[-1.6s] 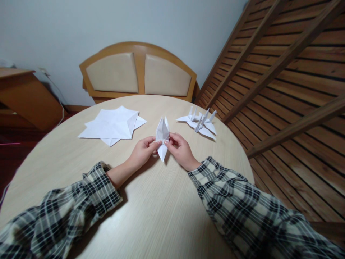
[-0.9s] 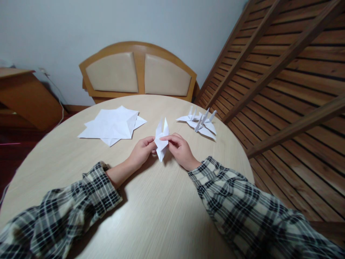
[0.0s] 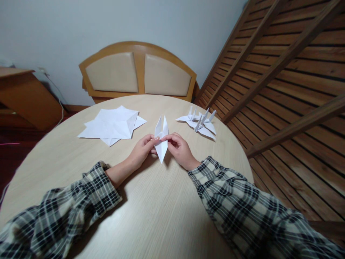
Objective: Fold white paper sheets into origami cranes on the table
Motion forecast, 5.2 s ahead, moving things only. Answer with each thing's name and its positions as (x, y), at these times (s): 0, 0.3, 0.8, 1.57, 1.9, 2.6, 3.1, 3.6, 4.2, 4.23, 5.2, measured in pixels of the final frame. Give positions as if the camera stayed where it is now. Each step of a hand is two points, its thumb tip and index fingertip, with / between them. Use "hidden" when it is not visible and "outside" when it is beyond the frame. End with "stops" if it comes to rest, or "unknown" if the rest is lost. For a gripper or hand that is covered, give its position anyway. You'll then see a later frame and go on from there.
white origami crane: (161, 141) (161, 141) (161, 141) (163, 141) (163, 142) (168, 156) (169, 160) stops
left hand: (161, 139)/(158, 143) (162, 140)/(158, 144) (163, 142)/(158, 144) (162, 139)/(158, 147) (162, 140)/(158, 147) (168, 154)/(163, 159) (160, 140)/(161, 139) (161, 144)/(162, 142) (162, 145)/(159, 143) stops
right hand: (167, 142)/(161, 141) (165, 140)/(163, 142) (163, 141)/(169, 135) (165, 139)/(168, 144) (164, 140)/(169, 145) (165, 137)/(167, 143) (163, 142)/(160, 146) (161, 145)/(158, 149) (162, 143)/(162, 149) (162, 143)/(162, 149) (164, 139)/(166, 146)

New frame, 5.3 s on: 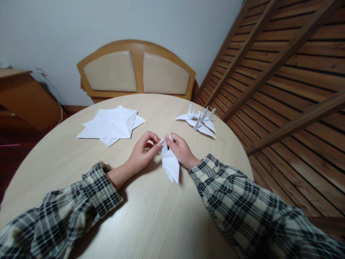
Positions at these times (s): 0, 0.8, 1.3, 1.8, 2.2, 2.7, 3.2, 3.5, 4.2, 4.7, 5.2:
white origami crane: (170, 158) (169, 159) (169, 160) (169, 160) (170, 160) (162, 149) (164, 140) (158, 136) (168, 142) (168, 139) (166, 138)
left hand: (162, 144)/(158, 143) (162, 143)/(159, 148) (162, 143)/(160, 149) (163, 144)/(161, 149) (162, 142)/(161, 148) (152, 133)/(153, 140) (162, 141)/(160, 150) (153, 133)/(154, 141) (163, 140)/(159, 153) (160, 136)/(157, 149) (159, 137)/(156, 147)
right hand: (164, 137)/(165, 144) (162, 140)/(166, 146) (162, 141)/(166, 147) (163, 142)/(166, 147) (164, 139)/(166, 145) (164, 139)/(164, 144) (171, 132)/(167, 137) (170, 133)/(165, 141) (173, 130)/(170, 138) (177, 127)/(175, 136) (177, 127)/(175, 137)

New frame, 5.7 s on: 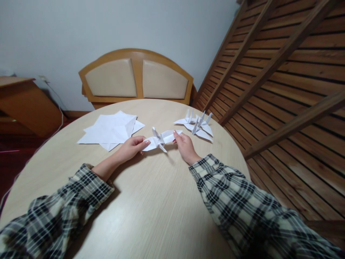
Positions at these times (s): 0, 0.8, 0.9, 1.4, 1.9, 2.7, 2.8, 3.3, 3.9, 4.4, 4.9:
white origami crane: (160, 141) (160, 135) (168, 130) (185, 126) (188, 124) (185, 125) stops
creased white paper sheet: (111, 129) (111, 129) (111, 129) (111, 129) (111, 129) (109, 128) (110, 128) (109, 127) (120, 119) (129, 111) (157, 128)
left hand: (151, 142)/(147, 149) (136, 133)/(136, 135) (134, 132)/(135, 132) (137, 136)/(139, 135) (138, 136)/(140, 136) (136, 141)/(128, 131) (135, 141)/(128, 131) (128, 140)/(129, 141) (115, 130)/(120, 122) (117, 127)/(118, 125) (134, 137)/(135, 135)
right hand: (174, 131)/(172, 142) (177, 135)/(181, 143) (182, 132)/(183, 140) (193, 134)/(194, 137) (193, 133)/(194, 136) (164, 150)/(170, 155) (164, 151)/(170, 156) (164, 151)/(170, 156) (164, 151)/(171, 155) (166, 145)/(170, 151) (177, 131)/(174, 133)

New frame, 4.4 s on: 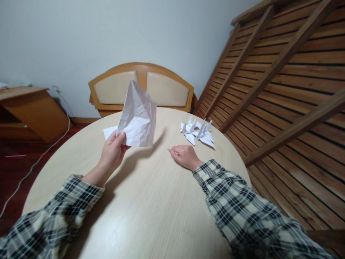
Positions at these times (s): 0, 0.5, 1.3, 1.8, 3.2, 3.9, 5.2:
creased white paper sheet: (137, 119) (162, 134) (159, 144) (157, 145) (149, 148) (153, 155) (155, 156)
left hand: (127, 132)/(127, 131) (141, 142)/(141, 140) (142, 148)/(144, 144) (140, 147)/(141, 142) (147, 148)/(149, 146) (153, 155)/(154, 149) (153, 153)/(155, 153)
right hand: (170, 150)/(173, 156) (179, 137)/(176, 139) (175, 143)/(173, 145) (175, 144)/(173, 143) (170, 153)/(161, 154) (163, 158)/(153, 153) (172, 147)/(165, 139)

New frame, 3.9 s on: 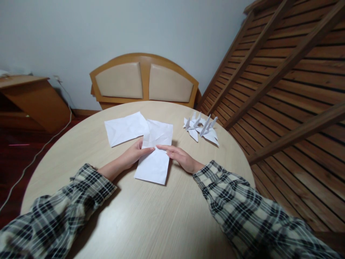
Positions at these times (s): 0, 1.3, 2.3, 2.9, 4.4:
creased white paper sheet: (155, 150) (158, 150) (155, 143) (154, 143) (148, 137)
left hand: (156, 149)/(157, 143) (155, 147)/(157, 148) (151, 143)/(152, 144) (151, 142)/(152, 143) (145, 139)/(145, 141)
right hand: (165, 153)/(156, 147) (176, 142)/(168, 134) (177, 140)/(176, 125) (169, 152)/(161, 141) (170, 158)/(156, 152)

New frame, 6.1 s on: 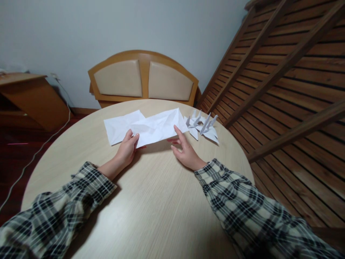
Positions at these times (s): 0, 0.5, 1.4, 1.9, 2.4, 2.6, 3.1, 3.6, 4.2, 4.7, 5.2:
creased white paper sheet: (159, 127) (159, 131) (156, 132) (150, 134) stops
left hand: (142, 135)/(140, 133) (141, 135)/(141, 133) (153, 143)/(160, 144) (155, 145)/(159, 147) (153, 145)/(158, 143) (153, 145)/(157, 141) (152, 146)/(156, 140) (152, 147)/(156, 143) (152, 146)/(158, 144) (154, 144)/(159, 143) (154, 143)/(157, 143)
right hand: (172, 147)/(174, 125) (180, 142)/(175, 127) (177, 142)/(173, 128) (172, 145)/(165, 132) (175, 148)/(166, 133) (175, 147)/(166, 135) (174, 147)/(167, 138) (174, 144)/(171, 136) (173, 139)/(174, 138) (173, 139)/(175, 142) (172, 140)/(175, 143)

